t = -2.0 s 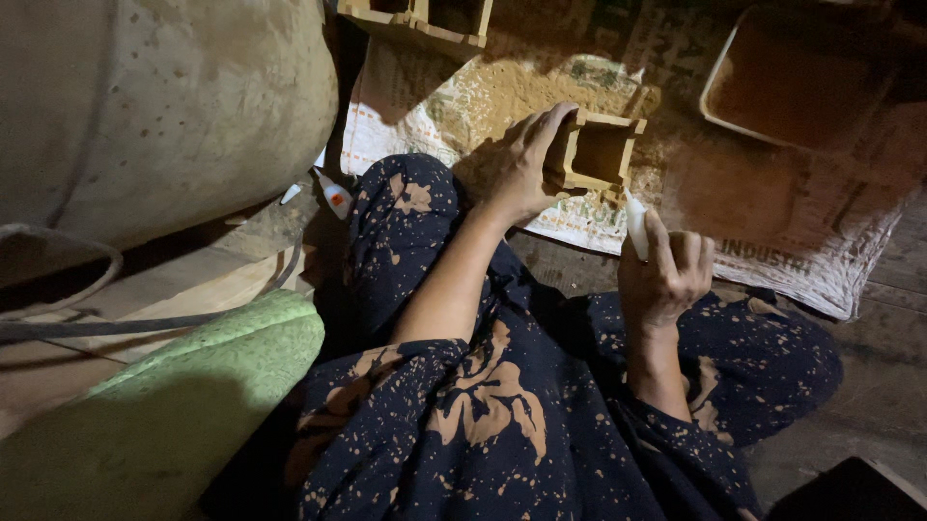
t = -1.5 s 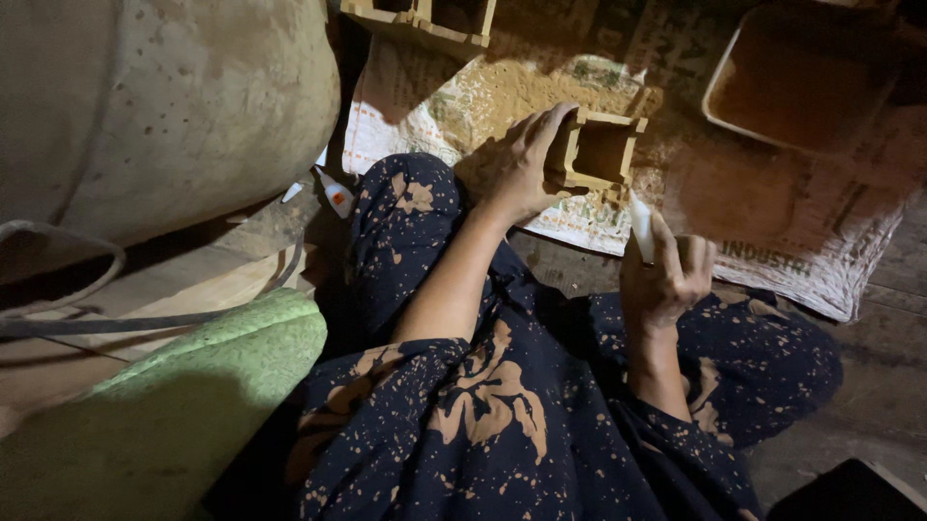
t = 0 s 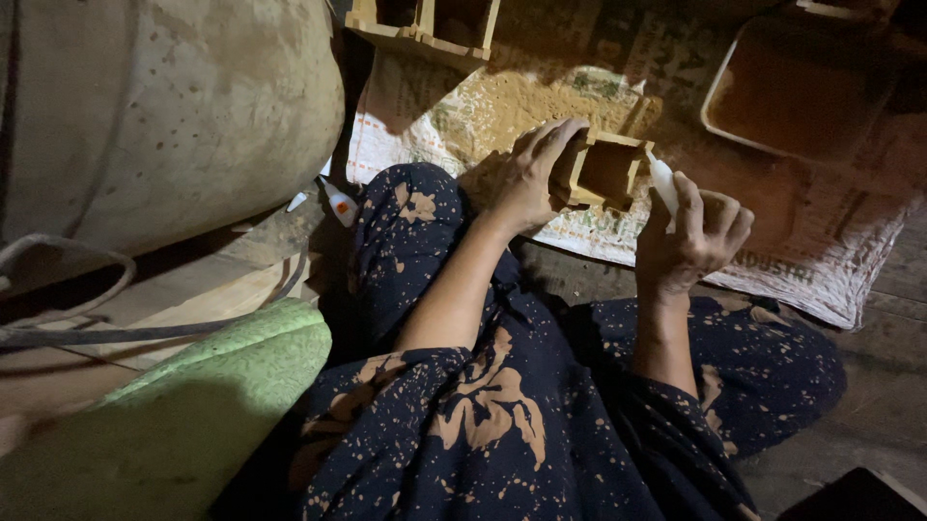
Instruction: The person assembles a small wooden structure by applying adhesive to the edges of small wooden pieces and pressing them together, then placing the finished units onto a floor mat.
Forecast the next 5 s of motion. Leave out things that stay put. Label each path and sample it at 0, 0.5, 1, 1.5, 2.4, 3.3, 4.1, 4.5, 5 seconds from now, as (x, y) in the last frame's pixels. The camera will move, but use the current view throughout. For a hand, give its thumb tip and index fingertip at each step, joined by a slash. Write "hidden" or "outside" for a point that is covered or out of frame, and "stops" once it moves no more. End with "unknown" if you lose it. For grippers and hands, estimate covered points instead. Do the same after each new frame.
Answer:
small white glue bottle: (663, 185) (675, 184) (646, 189) (642, 189) (616, 223) (618, 220) (754, 217) (749, 214) (730, 220)
small square wooden planter box: (605, 171) (606, 170) (612, 185) (608, 185) (601, 162) (603, 160) (588, 154) (592, 157) (596, 155)
left hand: (571, 188)/(581, 126) (574, 191)/(583, 127) (563, 188)/(597, 136) (587, 194)/(598, 142) (570, 182)/(575, 118) (589, 193)/(578, 119) (593, 197)/(537, 102) (597, 194)/(547, 104) (593, 186)/(554, 111)
right hand: (658, 180)/(677, 178) (668, 180)/(690, 182) (637, 186)/(660, 176) (635, 188)/(655, 179) (614, 219)/(629, 212) (620, 218)/(634, 212) (729, 224)/(751, 210) (733, 211)/(753, 203) (740, 242)/(782, 215)

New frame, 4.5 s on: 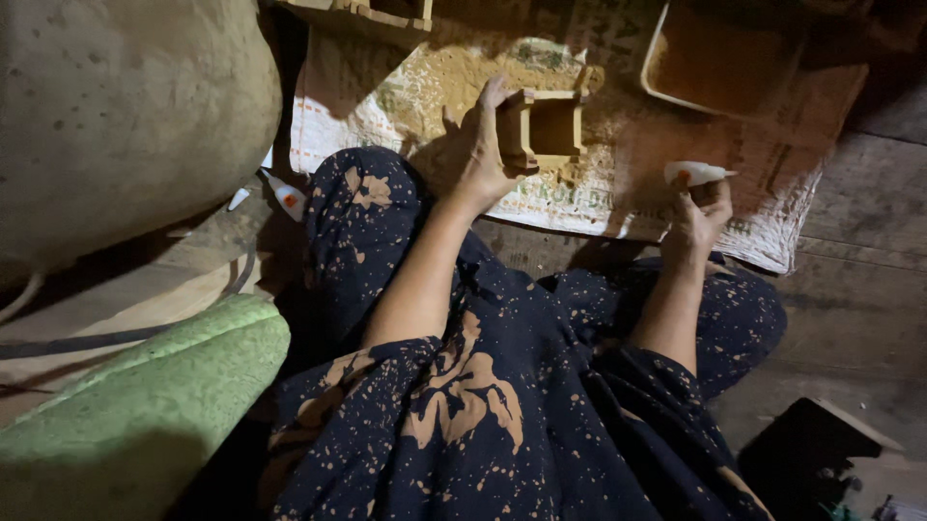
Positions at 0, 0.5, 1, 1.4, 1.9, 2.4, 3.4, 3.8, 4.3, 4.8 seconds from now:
small square wooden planter box: (546, 127) (551, 125) (571, 148) (769, 141) (857, 97) (844, 79) (877, 52) outside outside outside
left hand: (554, 164)/(497, 75) (549, 157)/(505, 82) (564, 184)/(537, 99) (544, 158)/(473, 46) (542, 142)/(482, 48) (540, 142)/(483, 51) (529, 142)/(506, 75) (520, 131)/(494, 77) (489, 121)/(474, 73) (475, 114)/(461, 69)
right hand: (681, 172)/(698, 164) (689, 202)/(724, 172) (566, 186)/(577, 172) (761, 186)/(759, 194) (852, 157)/(840, 148) (850, 118)/(866, 124) (862, 103)/(859, 116) outside outside outside

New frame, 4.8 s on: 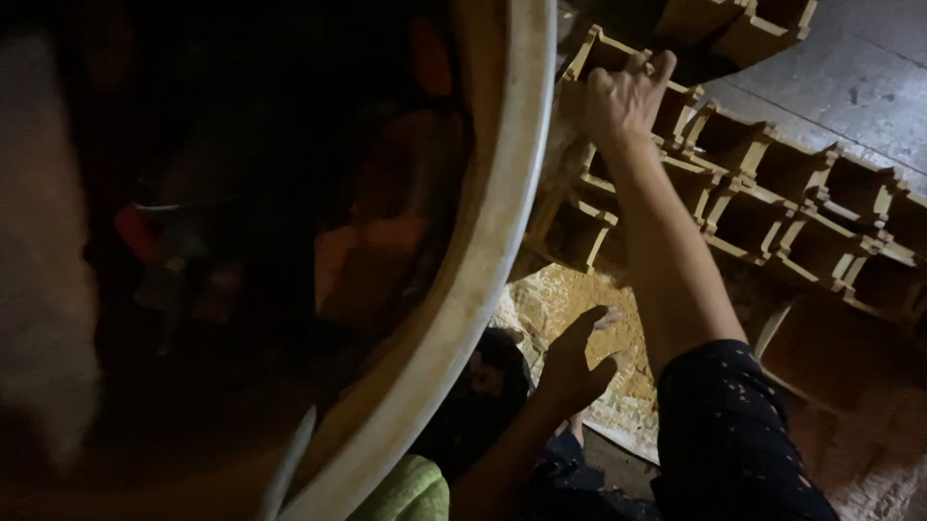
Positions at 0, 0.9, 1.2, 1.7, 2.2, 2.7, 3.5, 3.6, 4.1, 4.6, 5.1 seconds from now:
small square wooden planter box: (575, 233) (575, 233) (575, 233) (578, 227) (627, 279) (676, 402) (670, 407) (674, 409) (677, 401) (672, 394) (646, 382)
left hand: (620, 353)/(614, 310) (621, 357)/(611, 327) (629, 351)/(616, 312) (631, 350)/(618, 314) (606, 341)/(611, 313) (641, 396)/(629, 395) (645, 388)/(615, 388) (646, 390)/(617, 388) (656, 381)/(621, 389) (655, 381)/(621, 387) (625, 369)/(613, 377)
right hand: (606, 101)/(603, 95) (624, 156)/(649, 130) (607, 173)/(619, 179) (604, 211)/(630, 208) (631, 285)/(636, 297) (694, 397)/(693, 384) (799, 273)/(808, 263) (777, 272)/(776, 258) (713, 267)/(715, 232) (707, 239)/(711, 208) (674, 232)/(668, 189)

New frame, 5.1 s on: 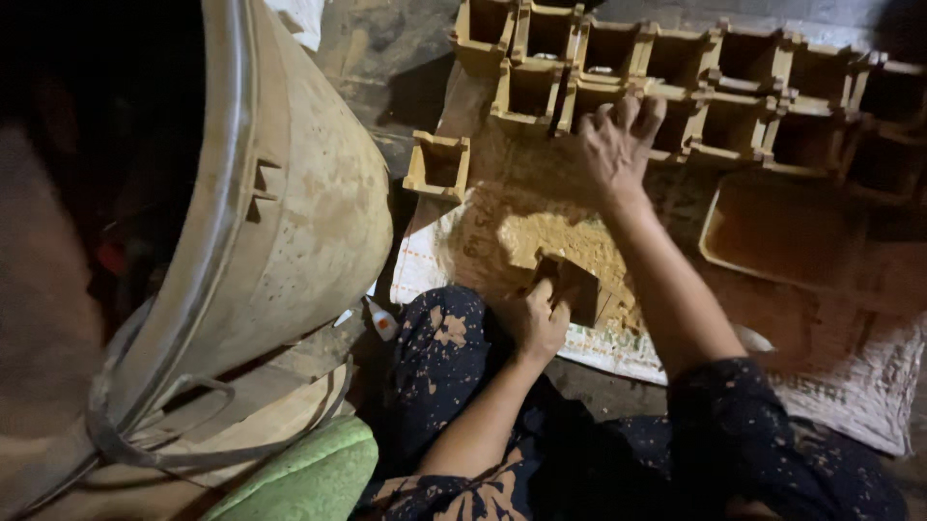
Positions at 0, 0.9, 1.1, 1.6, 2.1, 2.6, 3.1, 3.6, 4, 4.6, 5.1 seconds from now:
small square wooden planter box: (566, 291) (554, 269) (538, 267) (564, 285) (587, 296) stops
left hand: (566, 292)/(557, 301) (544, 267)/(538, 280) (526, 270)/(521, 270) (544, 285)/(540, 280) (575, 298)/(559, 290) (572, 304)/(562, 290) (573, 305)/(560, 287) (575, 304)/(563, 293) (585, 318)/(559, 286) (583, 314)/(559, 286) (584, 319)/(561, 296)
right hand: (601, 160)/(582, 121) (656, 285)/(649, 281) (594, 340)/(605, 308) (650, 300)/(645, 283) (652, 293)/(657, 295) (632, 304)/(640, 289) (624, 303)/(636, 288) (659, 316)/(647, 312) (642, 294)/(647, 300) (604, 315)/(620, 287) (654, 308)/(654, 302)

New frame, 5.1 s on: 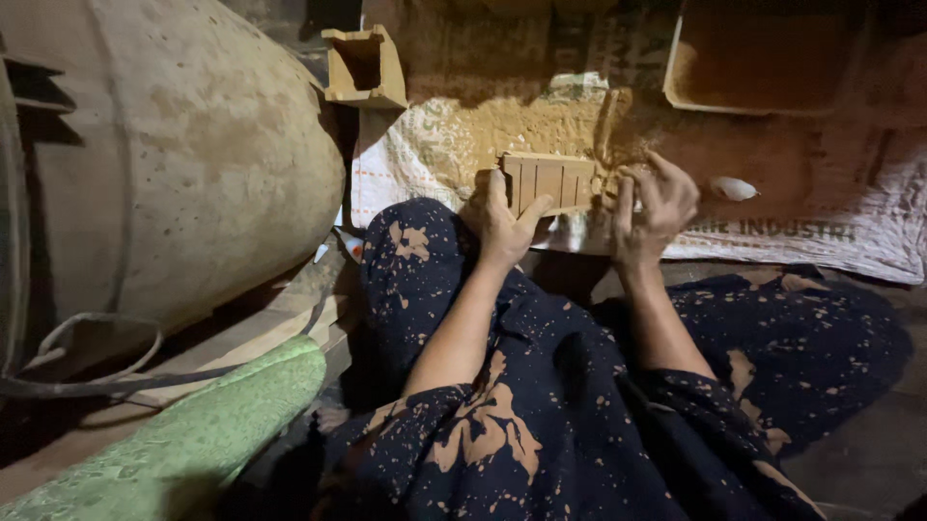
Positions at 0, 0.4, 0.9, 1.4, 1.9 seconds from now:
right hand: (624, 182)/(621, 175) (598, 191)/(605, 192) (556, 179)/(578, 169) (544, 206)/(545, 178) (533, 208)/(540, 172)

